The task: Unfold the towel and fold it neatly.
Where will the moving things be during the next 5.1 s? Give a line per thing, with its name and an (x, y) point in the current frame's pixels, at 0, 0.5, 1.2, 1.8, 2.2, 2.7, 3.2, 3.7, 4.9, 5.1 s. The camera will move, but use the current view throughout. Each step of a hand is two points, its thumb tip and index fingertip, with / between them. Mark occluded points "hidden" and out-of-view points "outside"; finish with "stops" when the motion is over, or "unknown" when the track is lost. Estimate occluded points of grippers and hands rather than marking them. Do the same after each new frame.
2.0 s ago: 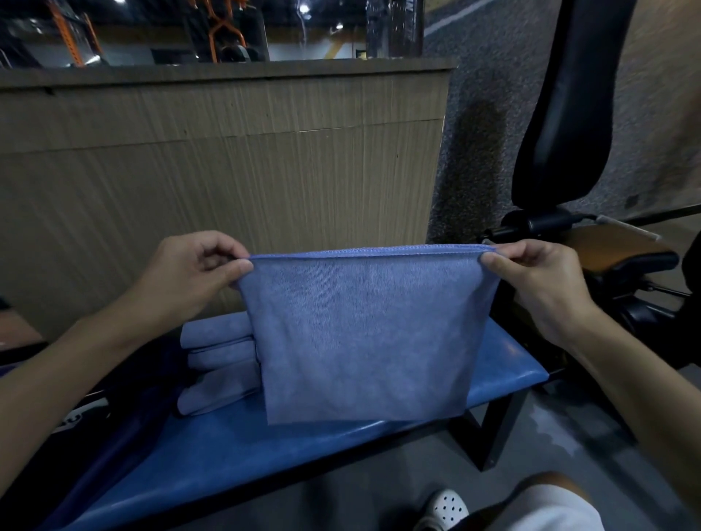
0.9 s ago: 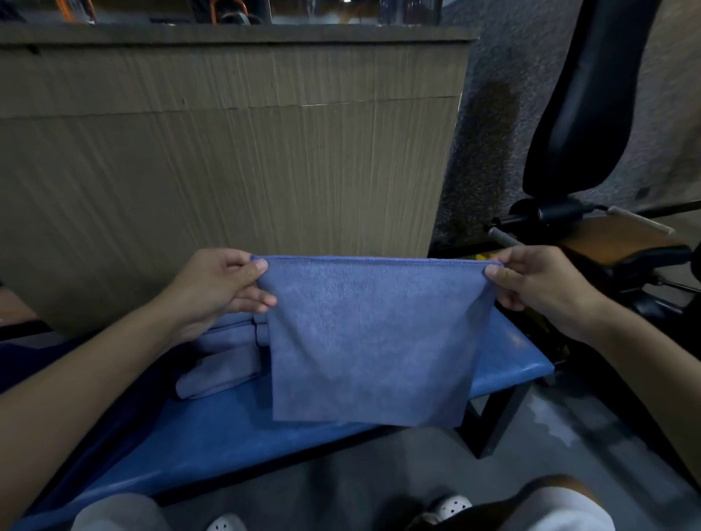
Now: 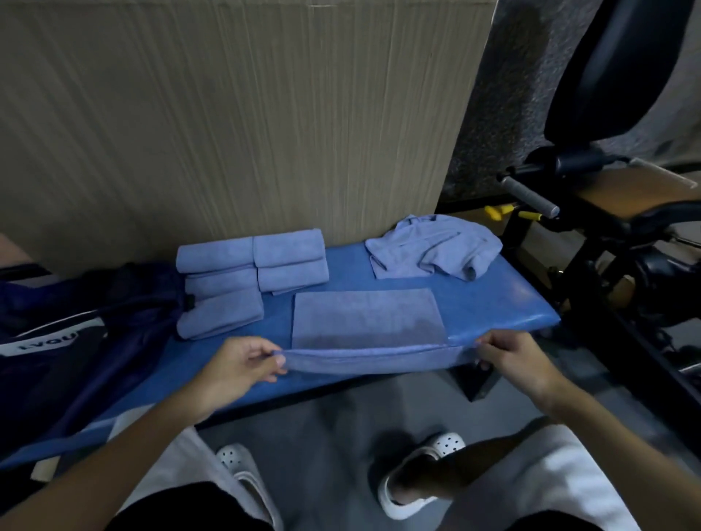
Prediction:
blue microfiber towel: (370, 339) (373, 328) (370, 324) (369, 321) (368, 317) (372, 319) (375, 320) (369, 321) (366, 336) (366, 337)
left hand: (279, 361)/(281, 362) (296, 299)/(295, 307) (299, 290)/(287, 301) (297, 288)/(293, 297) (350, 308)/(349, 299) (351, 324)/(346, 298) (358, 322)/(360, 296) (342, 331)/(340, 306) (344, 305)/(328, 294) (349, 307)/(332, 300)
right hand: (476, 351)/(476, 361) (461, 309)/(459, 317) (437, 293)/(432, 292) (430, 283)/(432, 285) (388, 314)/(389, 302) (400, 315)/(402, 297) (402, 308)/(412, 291) (398, 318)/(408, 319) (382, 304)/(394, 274) (382, 306)/(392, 293)

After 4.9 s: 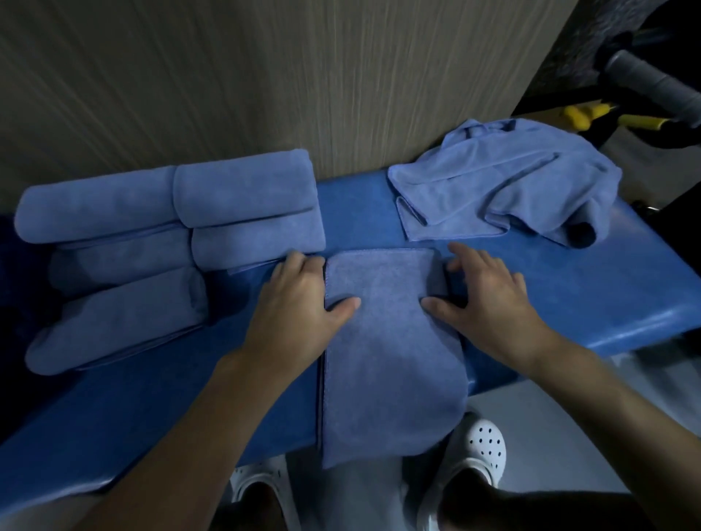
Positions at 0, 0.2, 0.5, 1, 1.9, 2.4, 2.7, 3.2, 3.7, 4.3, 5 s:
blue microfiber towel: (392, 353) (392, 353) (394, 349) (400, 349) (400, 362) (401, 358) (402, 358) (402, 334) (406, 343) (398, 297) (409, 321)
left hand: (354, 297)/(326, 273) (363, 299)/(333, 282) (355, 282)/(338, 278) (351, 272)/(355, 257) (341, 330)/(344, 324) (374, 327)/(363, 271) (369, 334)/(351, 293) (376, 320)/(358, 294) (383, 329)/(380, 285) (363, 302)/(358, 269) (395, 339)/(397, 289)
right hand: (421, 294)/(444, 237) (421, 296)/(438, 271) (429, 281)/(441, 285) (430, 280)/(435, 256) (445, 330)/(455, 328) (440, 328)/(441, 263) (440, 338)/(454, 309) (441, 323)/(453, 288) (445, 352)/(463, 310) (431, 310)/(434, 257) (434, 338)/(438, 290)

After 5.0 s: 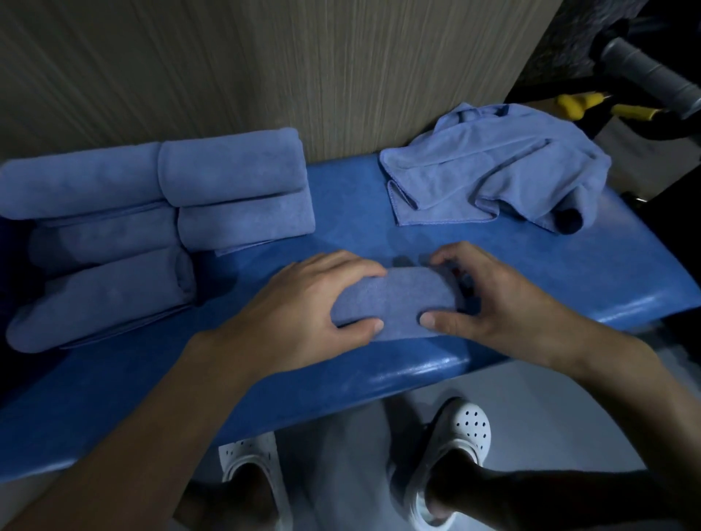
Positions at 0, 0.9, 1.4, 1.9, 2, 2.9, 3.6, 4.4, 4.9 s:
blue microfiber towel: (396, 302) (261, 268) (266, 263) (245, 273) stops
blue towel with printed logo: (497, 171) (497, 171) (497, 171) (497, 171) (497, 171) (504, 184) (475, 222) (470, 228) (501, 138)
left hand: (381, 319)/(385, 271) (261, 309)/(261, 275) (273, 281)/(268, 265) (472, 212)/(467, 216) (496, 207)/(489, 206) (540, 194)/(532, 219) (468, 206)/(453, 225) (422, 182)/(404, 203) outside
right hand: (420, 319)/(425, 272) (283, 281)/(311, 242) (309, 284)/(330, 247) (540, 249)/(548, 229) (552, 235)/(558, 221) (611, 281)/(583, 269) (582, 196)/(577, 201) (600, 201)/(625, 195) outside

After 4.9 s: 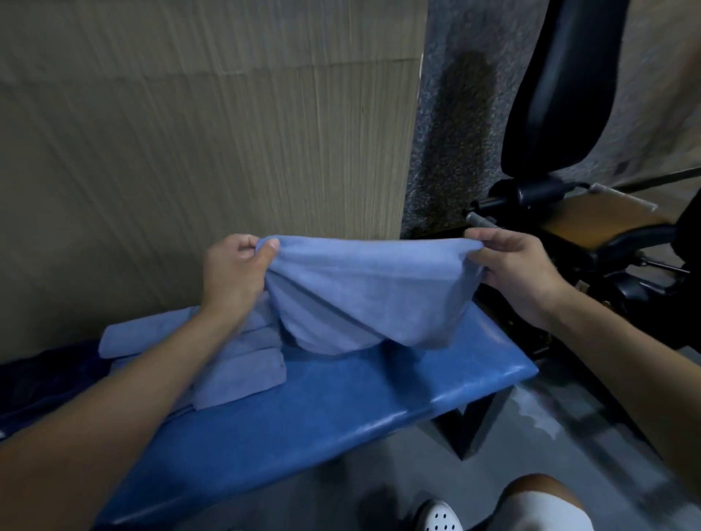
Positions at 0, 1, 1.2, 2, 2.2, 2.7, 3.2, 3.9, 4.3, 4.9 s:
blue towel with printed logo: (370, 290) (361, 310) (365, 322) (363, 311) (367, 316) (353, 294) (382, 333) (390, 324) (378, 391) (375, 407)
left hand: (275, 238)/(269, 254) (227, 237)/(230, 230) (232, 238)/(238, 238) (218, 237)/(230, 235) (227, 243)/(229, 220) (207, 230)/(215, 222) (252, 265)/(250, 265) (280, 324)/(284, 327) (292, 406)/(283, 428) (345, 378)/(352, 375)
right hand: (467, 254)/(464, 235) (490, 227)/(503, 224) (498, 224)/(484, 233) (497, 220)/(500, 219) (491, 224)/(489, 214) (488, 226)/(489, 225) (514, 240)/(517, 254) (495, 317)/(497, 320) (481, 422)/(472, 425) (433, 372)/(428, 371)

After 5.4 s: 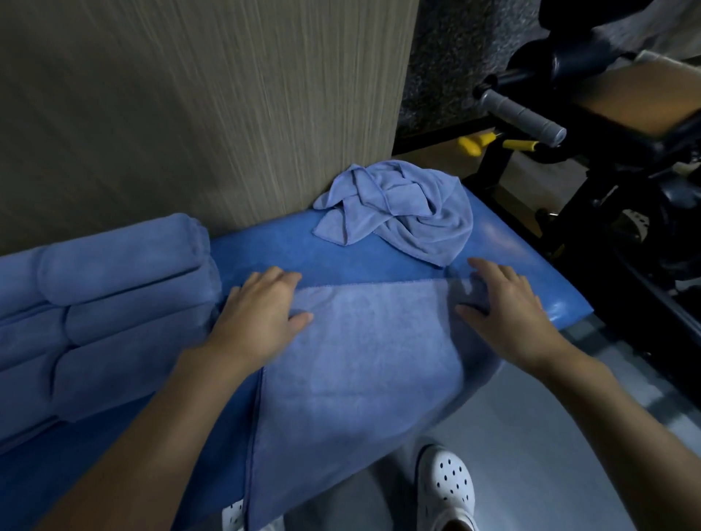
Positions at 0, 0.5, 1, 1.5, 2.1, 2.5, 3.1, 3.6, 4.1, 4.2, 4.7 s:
blue towel with printed logo: (361, 372) (361, 370) (360, 368) (369, 360) (415, 413) hidden hidden hidden hidden hidden (543, 519)
left hand: (310, 308)/(298, 274) (311, 307)/(283, 312) (295, 297)/(262, 310) (285, 268)/(256, 303) (93, 213)/(92, 237) unknown
right hand: (457, 309)/(470, 260) (465, 294)/(485, 310) (470, 300)/(484, 307) (497, 275)/(506, 299) outside unknown

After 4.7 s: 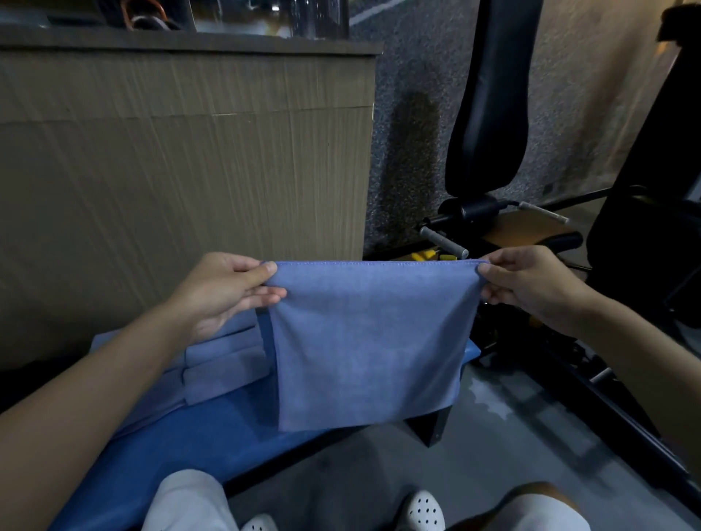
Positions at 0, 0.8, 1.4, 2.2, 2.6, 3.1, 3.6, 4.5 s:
blue towel with printed logo: (372, 342) (360, 316) (358, 371) (357, 366) (356, 364) (354, 361) stops
left hand: (274, 268)/(279, 275) (278, 317)/(282, 319) (285, 383)/(285, 391) (290, 340)/(289, 345) (286, 335)/(288, 341) (289, 334)/(287, 337) (344, 361)/(345, 338) (349, 366)/(351, 339)
right hand: (477, 267)/(475, 274) (439, 306)/(434, 312) (447, 364)/(443, 374) (412, 327)/(410, 332) (409, 324)/(408, 328) (408, 324)/(409, 328) (385, 321)/(394, 311) (368, 362)/(371, 344)

